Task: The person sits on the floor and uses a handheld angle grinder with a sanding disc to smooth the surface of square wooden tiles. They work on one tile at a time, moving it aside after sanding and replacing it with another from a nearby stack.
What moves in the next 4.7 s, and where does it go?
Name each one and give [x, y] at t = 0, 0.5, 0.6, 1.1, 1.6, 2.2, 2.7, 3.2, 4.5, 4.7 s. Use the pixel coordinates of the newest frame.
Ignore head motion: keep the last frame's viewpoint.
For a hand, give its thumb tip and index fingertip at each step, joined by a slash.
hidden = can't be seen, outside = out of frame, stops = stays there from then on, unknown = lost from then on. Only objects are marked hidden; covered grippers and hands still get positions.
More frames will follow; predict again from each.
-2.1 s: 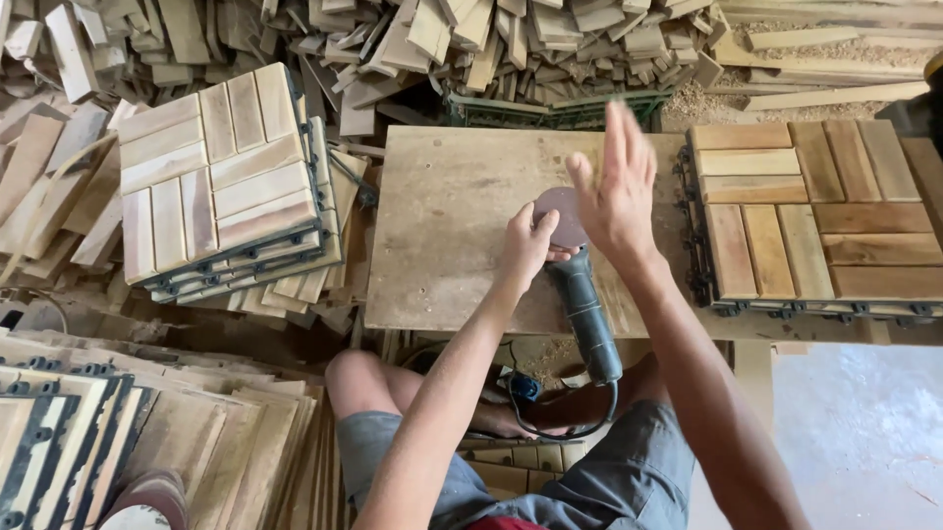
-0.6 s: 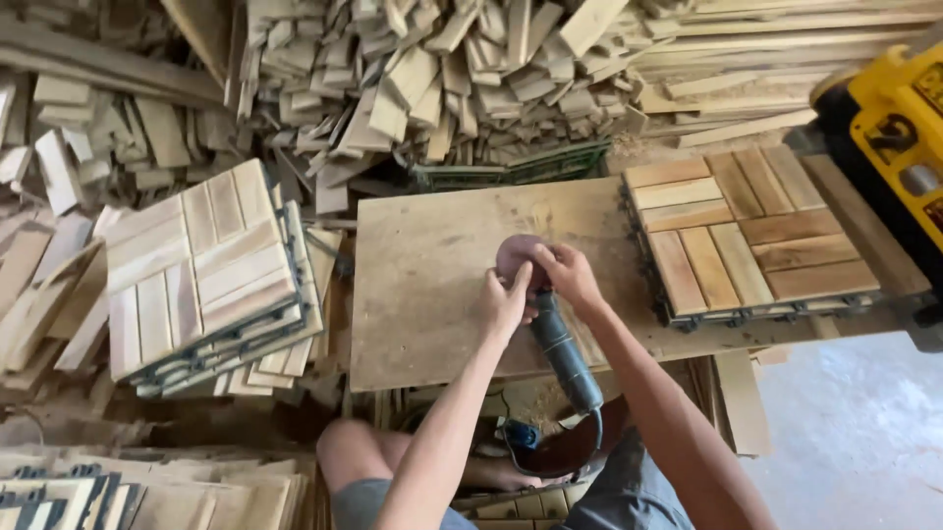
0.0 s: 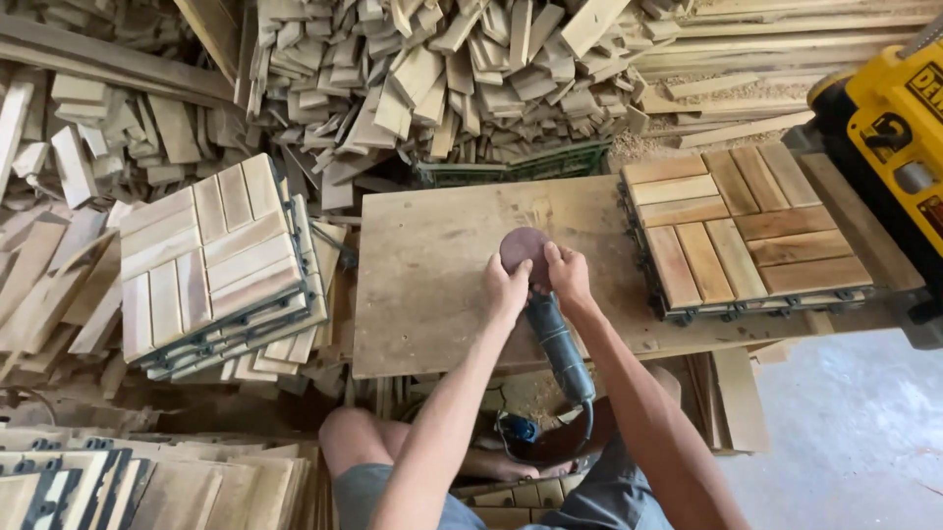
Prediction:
left hand: [528, 260]/[514, 263] [525, 257]/[508, 250] [517, 252]/[498, 246] [513, 252]/[500, 257] [523, 262]/[503, 259] [527, 265]/[502, 260] [521, 265]/[501, 261] [518, 264]/[506, 267] stops
right hand: [549, 243]/[543, 255] [541, 249]/[534, 259] [540, 254]/[535, 261] [534, 255]/[540, 271] [548, 244]/[552, 258] [544, 248]/[544, 268] [544, 252]/[540, 269] stops

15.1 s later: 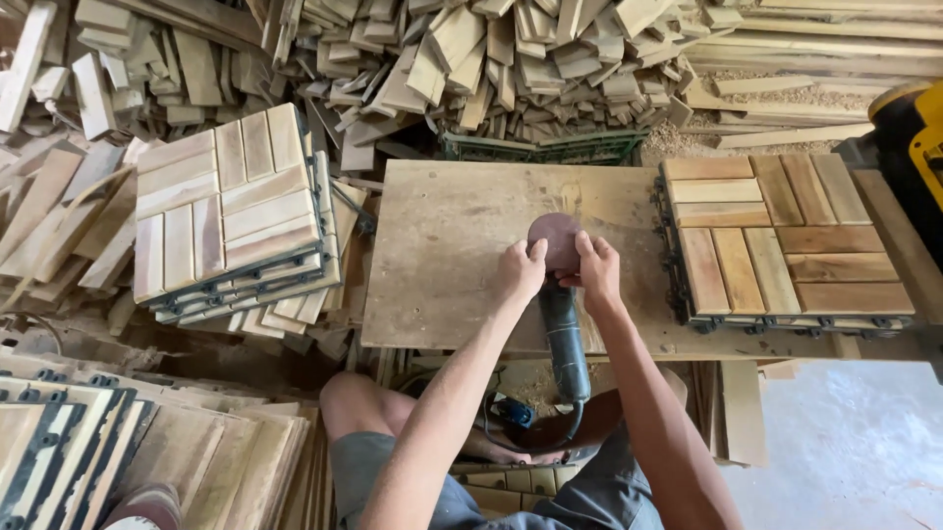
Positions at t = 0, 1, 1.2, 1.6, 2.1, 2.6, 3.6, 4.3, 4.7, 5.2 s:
angle grinder with sanding disc: [558, 308] [552, 313] [549, 312] [560, 309] [555, 312] [552, 295] [560, 275] [553, 256] stops
square wooden slat tile: [776, 231] [776, 231] [776, 231] [776, 231] [776, 231] [776, 231] [776, 231] [776, 231] [763, 229] [730, 294]
left hand: [544, 241]/[533, 250] [524, 239]/[517, 246] [530, 247]/[510, 248] [542, 240]/[528, 245] [532, 248]/[529, 267] [568, 362]/[549, 354] [588, 342]/[588, 367] [689, 298]/[664, 267] [691, 318]/[652, 287] [649, 318]/[630, 326]
right hand: [582, 233]/[577, 250] [552, 248]/[554, 257] [558, 228]/[553, 243] [573, 250]/[568, 261] [574, 255]/[572, 271] [569, 337]/[575, 332] [574, 319]/[588, 318] [693, 331]/[688, 340] [846, 275]/[883, 281] [805, 390]/[801, 403]

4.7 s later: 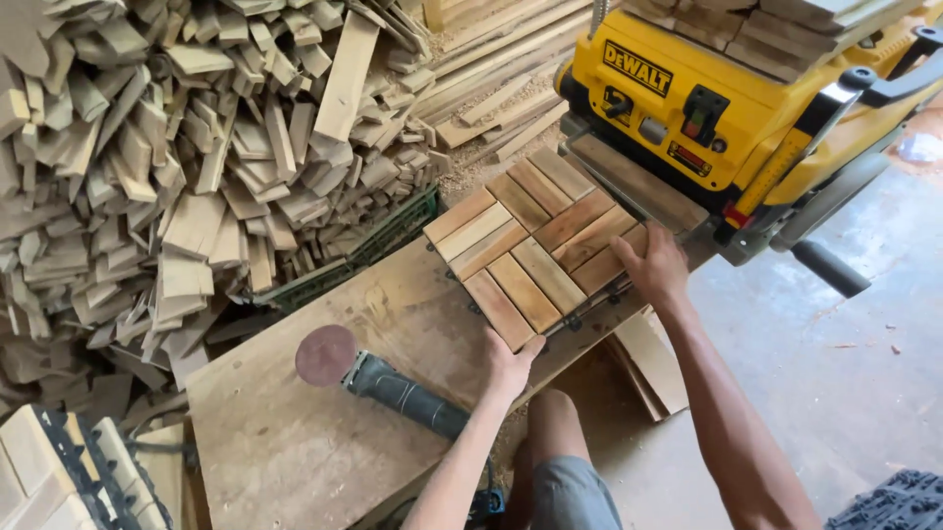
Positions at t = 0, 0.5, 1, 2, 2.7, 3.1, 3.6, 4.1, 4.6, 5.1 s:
angle grinder with sanding disc: [383, 383] [383, 383] [383, 383] [383, 383] [400, 360] [416, 352] [419, 358] [431, 349] stops
square wooden slat tile: [536, 240] [527, 329] [446, 515] [273, 466] [300, 410] [314, 399] [317, 409] [327, 405] stops
left hand: [538, 343]/[498, 333] [469, 403]/[470, 410] outside outside [292, 456]/[268, 452] [291, 443]/[262, 440] [280, 462]/[268, 457] [282, 456]/[276, 451] [291, 463]/[278, 458] [291, 463]/[278, 458]
right hand: [613, 242]/[645, 225] [644, 360]/[651, 371] outside/[575, 505] [407, 485]/[392, 442] [421, 416]/[421, 393] [424, 396]/[443, 341] [424, 406]/[448, 349] [435, 398]/[459, 342] [435, 402]/[459, 348] [435, 405]/[459, 349]

